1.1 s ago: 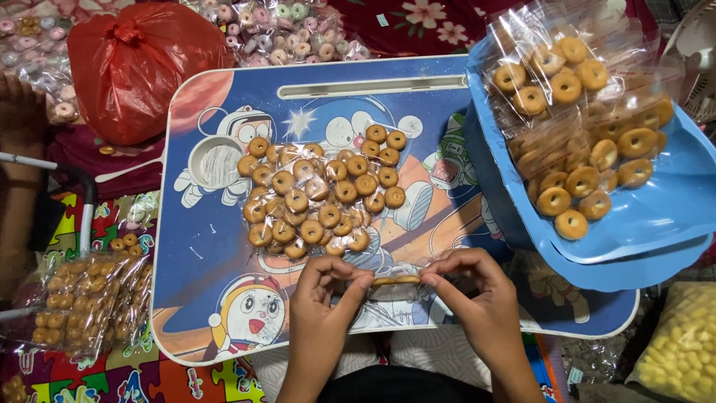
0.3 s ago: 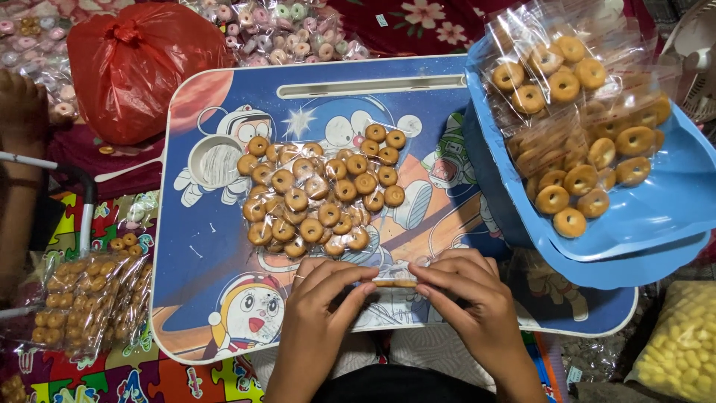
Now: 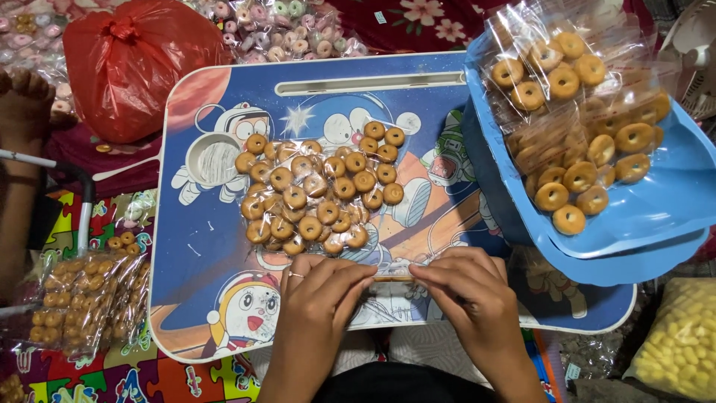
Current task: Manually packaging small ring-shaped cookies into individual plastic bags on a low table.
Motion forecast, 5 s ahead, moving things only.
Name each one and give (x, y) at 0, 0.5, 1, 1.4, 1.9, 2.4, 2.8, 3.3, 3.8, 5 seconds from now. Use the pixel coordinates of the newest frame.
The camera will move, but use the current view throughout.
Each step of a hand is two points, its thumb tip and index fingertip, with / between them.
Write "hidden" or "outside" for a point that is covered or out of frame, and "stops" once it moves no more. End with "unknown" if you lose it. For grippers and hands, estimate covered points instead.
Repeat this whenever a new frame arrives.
small clear bag of ring cookies: (393, 278) (394, 273) (409, 301) (408, 285) (404, 293) (264, 180) (295, 166) hidden hidden hidden
small clear bag of ring cookies: (573, 197) (573, 197) (573, 197) (573, 197) (573, 197) (573, 197) (573, 197) (573, 197) (573, 197) (421, 258)
left hand: (370, 287)/(372, 265) (371, 277)/(368, 267) (378, 284)/(384, 284) (394, 292)/(391, 261) (385, 296)/(385, 275) (284, 190)/(260, 146) (358, 204)/(351, 163) (359, 205)/(342, 164) (357, 236)/(349, 215) (417, 305)/(391, 236)
right hand: (422, 285)/(411, 265) (425, 276)/(418, 264) (432, 284)/(423, 263) (418, 284)/(416, 257) (433, 291)/(428, 264) (481, 282)/(470, 256) (467, 283)/(451, 260) (447, 297)/(427, 277) (620, 207)/(605, 166) (466, 236)/(457, 226)

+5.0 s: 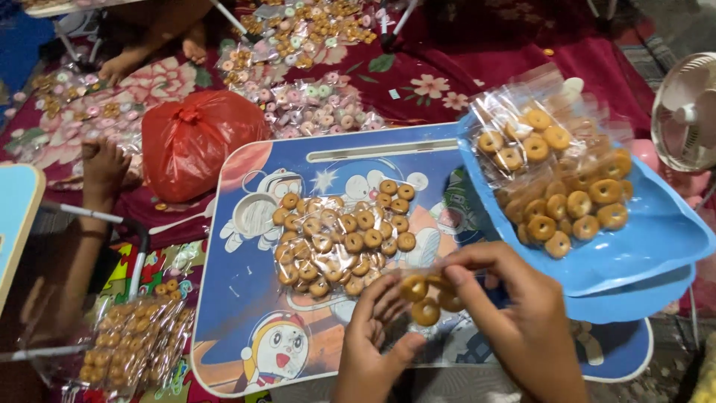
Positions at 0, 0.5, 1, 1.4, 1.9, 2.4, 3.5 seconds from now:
small clear bag of ring cookies: (428, 297) (394, 323) (393, 326) (395, 328) (401, 331) stops
left hand: (421, 332)/(401, 276) (390, 325)/(394, 310) (383, 319)/(382, 310) (376, 313)/(376, 308) (379, 314)/(378, 309) (377, 314)/(374, 311) (380, 316)/(374, 317)
right hand: (456, 272)/(450, 264) (412, 308)/(413, 291) (410, 312)/(413, 304) (416, 315)/(420, 315) (428, 313)/(428, 300) (382, 303)/(382, 300) (379, 312)/(384, 313)

